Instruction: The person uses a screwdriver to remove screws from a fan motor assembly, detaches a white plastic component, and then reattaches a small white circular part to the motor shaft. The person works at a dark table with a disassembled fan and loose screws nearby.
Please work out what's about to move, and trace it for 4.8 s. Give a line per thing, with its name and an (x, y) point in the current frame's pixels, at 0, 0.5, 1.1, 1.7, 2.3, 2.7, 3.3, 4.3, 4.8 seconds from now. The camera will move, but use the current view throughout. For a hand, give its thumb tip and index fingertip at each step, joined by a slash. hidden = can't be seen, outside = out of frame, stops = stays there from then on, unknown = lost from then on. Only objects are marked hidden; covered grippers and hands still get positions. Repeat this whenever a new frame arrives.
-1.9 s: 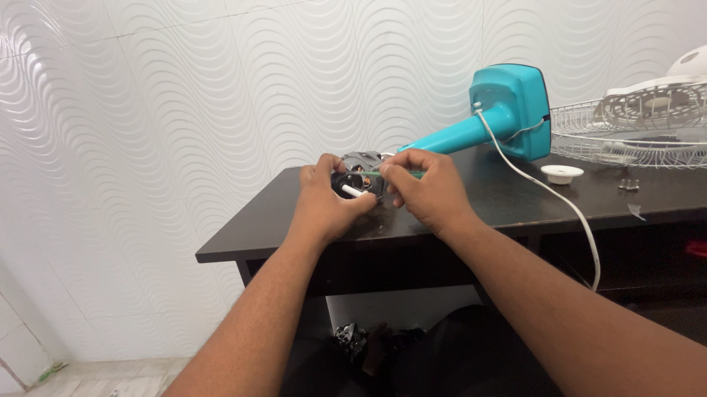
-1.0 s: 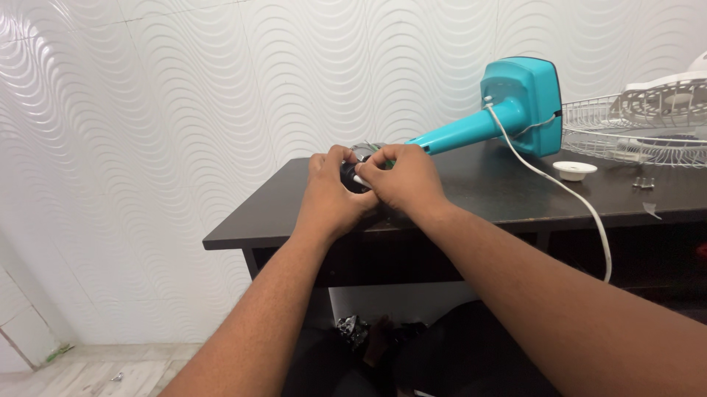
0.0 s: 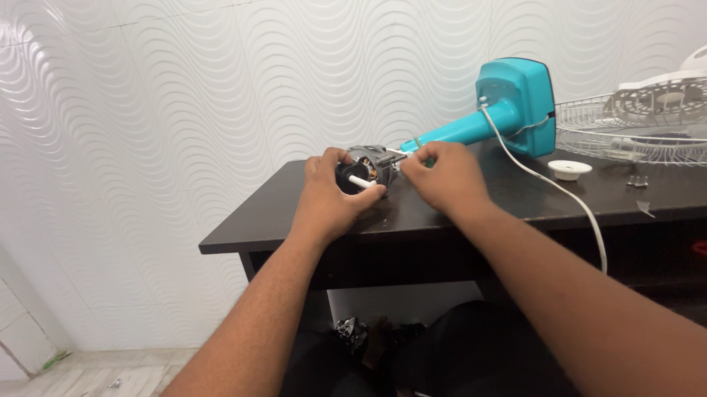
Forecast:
green-handled screwdriver: (421, 149) (425, 171) (419, 185) (419, 186) (439, 190) stops
right hand: (405, 164)/(415, 169) (426, 198)/(438, 198) (422, 196)/(431, 196) (426, 195)/(436, 199) (517, 145)/(522, 135) (684, 159)/(683, 156) (650, 184)/(656, 183) (646, 189)/(653, 187) (651, 192)/(654, 189)

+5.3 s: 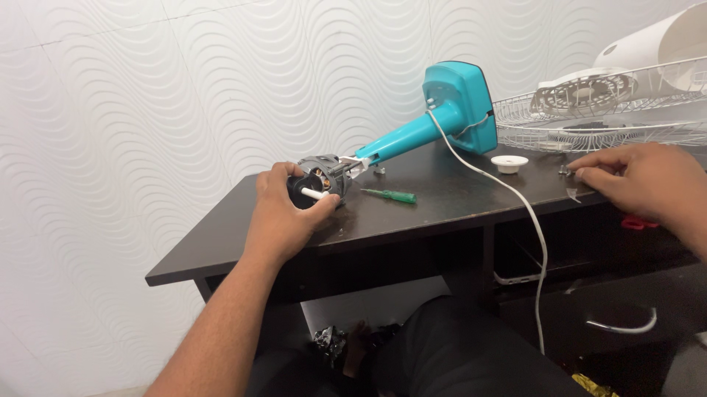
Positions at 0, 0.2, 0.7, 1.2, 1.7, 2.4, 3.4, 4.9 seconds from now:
green-handled screwdriver: (393, 195) (393, 195) (393, 195) (393, 195) (393, 195) (393, 195) (393, 195) (336, 209)
left hand: (334, 201)/(299, 175) (334, 201)/(299, 174) (336, 201)/(300, 175) (335, 200)/(300, 174) (336, 200)/(301, 172) (335, 201)/(300, 174) (335, 201)/(298, 174) (288, 189)/(292, 173)
right hand: (580, 178)/(580, 172) (582, 172)/(588, 169) (585, 178)/(595, 181) (589, 170)/(601, 171) (584, 164)/(588, 161) (577, 178)/(589, 175) (580, 179)/(577, 180) (332, 199)/(327, 220)

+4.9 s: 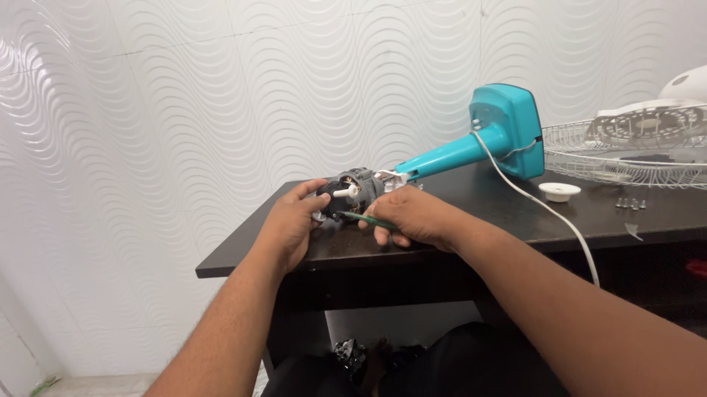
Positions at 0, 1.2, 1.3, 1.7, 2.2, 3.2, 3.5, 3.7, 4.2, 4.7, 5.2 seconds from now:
green-handled screwdriver: (373, 221) (364, 212) (363, 212) (385, 207) (378, 222) (389, 195) (389, 193) (391, 191) (392, 192) (396, 199) (390, 206)
left hand: (327, 196)/(331, 182) (336, 198)/(330, 181) (335, 199)/(330, 182) (336, 198)/(331, 182) (343, 200)/(338, 181) stops
right hand: (369, 211)/(363, 230) (369, 206)/(377, 217) (370, 207)/(377, 218) (369, 213)/(369, 212) (366, 231)/(361, 228) (386, 181)/(385, 195) (387, 177)/(386, 191) (389, 176)/(386, 190) (390, 177)/(387, 188) (385, 195)/(389, 204) (383, 203)/(387, 210)

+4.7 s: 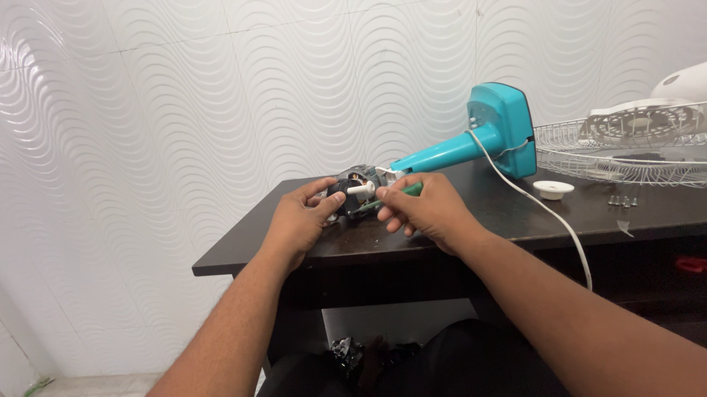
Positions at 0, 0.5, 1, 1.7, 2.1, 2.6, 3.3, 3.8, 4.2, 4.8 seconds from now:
green-handled screwdriver: (391, 197) (386, 204) (385, 207) (385, 203) (386, 204) (386, 203) (393, 193) (377, 225) hidden hidden
left hand: (342, 197)/(336, 181) (341, 197)/(335, 181) (340, 198)/(335, 182) (341, 221)/(334, 180) (345, 221)/(336, 182) (346, 223)/(336, 183) (348, 222)/(336, 182) (347, 223)/(335, 181) (341, 219)/(332, 179) (334, 215)/(335, 178)
right hand: (381, 193)/(384, 202) (378, 201)/(383, 208) (377, 202)/(384, 213) (378, 203)/(375, 210) (377, 210)/(377, 209) (377, 202)/(376, 206) (394, 184)/(384, 196) (389, 220)/(387, 217) (356, 217)/(362, 213) (354, 217)/(358, 217)

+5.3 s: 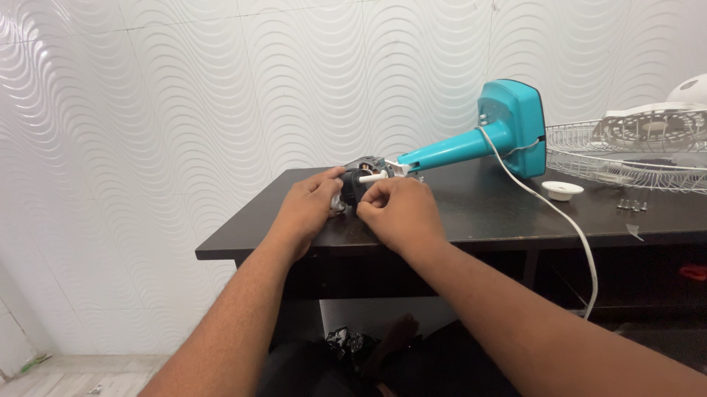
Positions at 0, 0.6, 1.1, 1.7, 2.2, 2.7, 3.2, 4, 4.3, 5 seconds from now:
small metal screw: hidden (367, 185) (381, 183) hidden hidden (615, 211) hidden hidden hidden (621, 205)
left hand: (337, 185)/(345, 171) (358, 194)/(344, 179) (347, 191)/(338, 173) (341, 192)/(335, 173) stops
right hand: (365, 207)/(368, 209) (370, 189)/(374, 190) (389, 183)/(384, 174) (486, 164)/(481, 160) (607, 208)/(619, 209) (609, 222)/(629, 212) (597, 222)/(609, 225) (621, 218)/(633, 220) (630, 214)/(635, 226) (624, 245)/(636, 226)

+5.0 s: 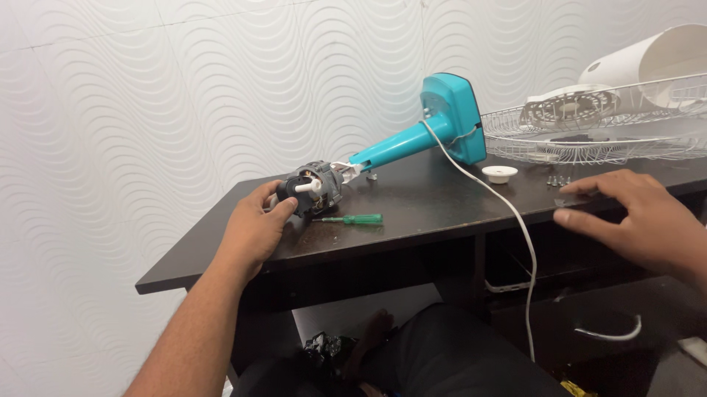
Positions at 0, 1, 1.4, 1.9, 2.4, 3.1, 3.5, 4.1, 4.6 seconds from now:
fan motor on teal stand: (312, 187) (315, 188) (314, 190) (312, 190) (297, 195) (301, 192) (302, 192) (312, 189) (321, 188)
white oscillation knob shaft with black cover: (306, 187) (306, 187) (306, 187) (306, 187) (299, 189) (305, 187) (310, 186) (325, 172) (340, 162)
left hand: (293, 202)/(285, 186) (296, 201)/(287, 183) (296, 201)/(287, 183) (292, 202)/(282, 184) (292, 200)/(282, 181) (294, 202)/(286, 182) (295, 201)/(284, 182) (294, 200)/(277, 182) (302, 165)/(300, 161)
right hand: (564, 218)/(573, 199) (602, 232)/(590, 239) (595, 217)/(587, 226) (542, 139)/(529, 147) (294, 192)/(302, 175) (305, 189)/(314, 187) (314, 186)/(321, 184) (359, 152)/(347, 160) (375, 154)/(360, 155)

